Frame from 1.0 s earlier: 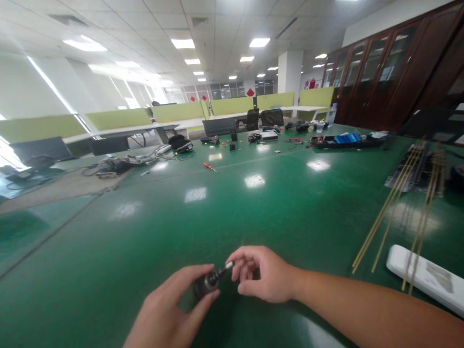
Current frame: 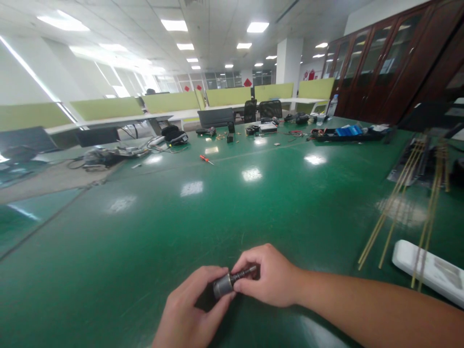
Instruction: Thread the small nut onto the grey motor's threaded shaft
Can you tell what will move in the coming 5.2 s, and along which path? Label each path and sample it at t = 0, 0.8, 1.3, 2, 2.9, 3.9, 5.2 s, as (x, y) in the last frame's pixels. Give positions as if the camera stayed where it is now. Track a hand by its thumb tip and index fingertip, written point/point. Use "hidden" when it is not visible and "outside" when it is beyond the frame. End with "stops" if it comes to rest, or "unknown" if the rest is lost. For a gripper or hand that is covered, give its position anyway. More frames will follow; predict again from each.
grey motor with threaded shaft: (223, 284) (223, 283) (222, 283) (220, 283) (220, 283) (218, 283) (214, 283)

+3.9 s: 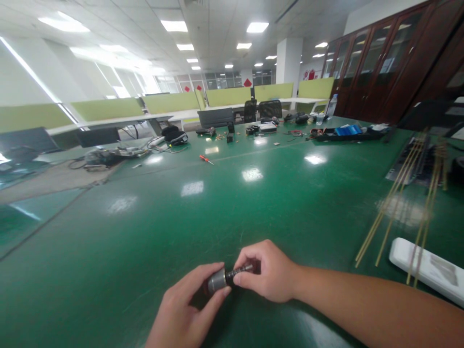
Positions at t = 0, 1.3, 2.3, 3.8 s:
grey motor with threaded shaft: (217, 280) (213, 280) (208, 279) (205, 279)
left hand: (226, 289)/(223, 271) (221, 288)/(219, 270) (215, 290)/(212, 272) (212, 287)/(208, 269)

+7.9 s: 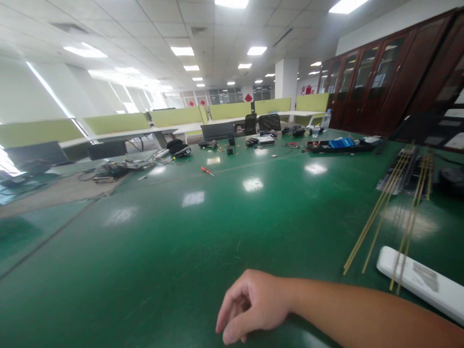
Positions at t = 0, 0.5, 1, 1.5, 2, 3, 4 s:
right hand: outside/(218, 339) outside/(217, 340) (227, 303)/(220, 278) (234, 298)/(226, 280) (228, 296)/(225, 286) (228, 293)/(226, 289) (227, 292)/(229, 290)

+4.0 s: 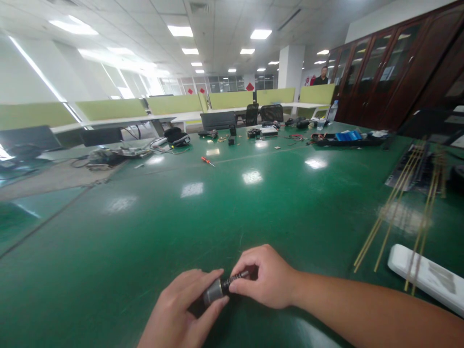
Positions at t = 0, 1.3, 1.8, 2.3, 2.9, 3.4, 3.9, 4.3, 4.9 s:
grey motor with threaded shaft: (214, 291) (209, 290) (207, 289) (206, 288) (204, 288) (203, 287) (203, 287) (201, 287) (198, 287)
left hand: (222, 299)/(224, 276) (217, 297)/(218, 276) (216, 296)/(217, 275) (214, 295)/(216, 275) (214, 295)/(214, 274) (213, 293)/(214, 274) (211, 294)/(213, 274) (211, 295)/(211, 272) (208, 293)/(210, 272)
right hand: (229, 289)/(231, 286) (231, 285)/(232, 281) (231, 284)/(233, 280) (233, 282)/(233, 278) (233, 281)/(235, 278) (234, 280)/(235, 277) stops

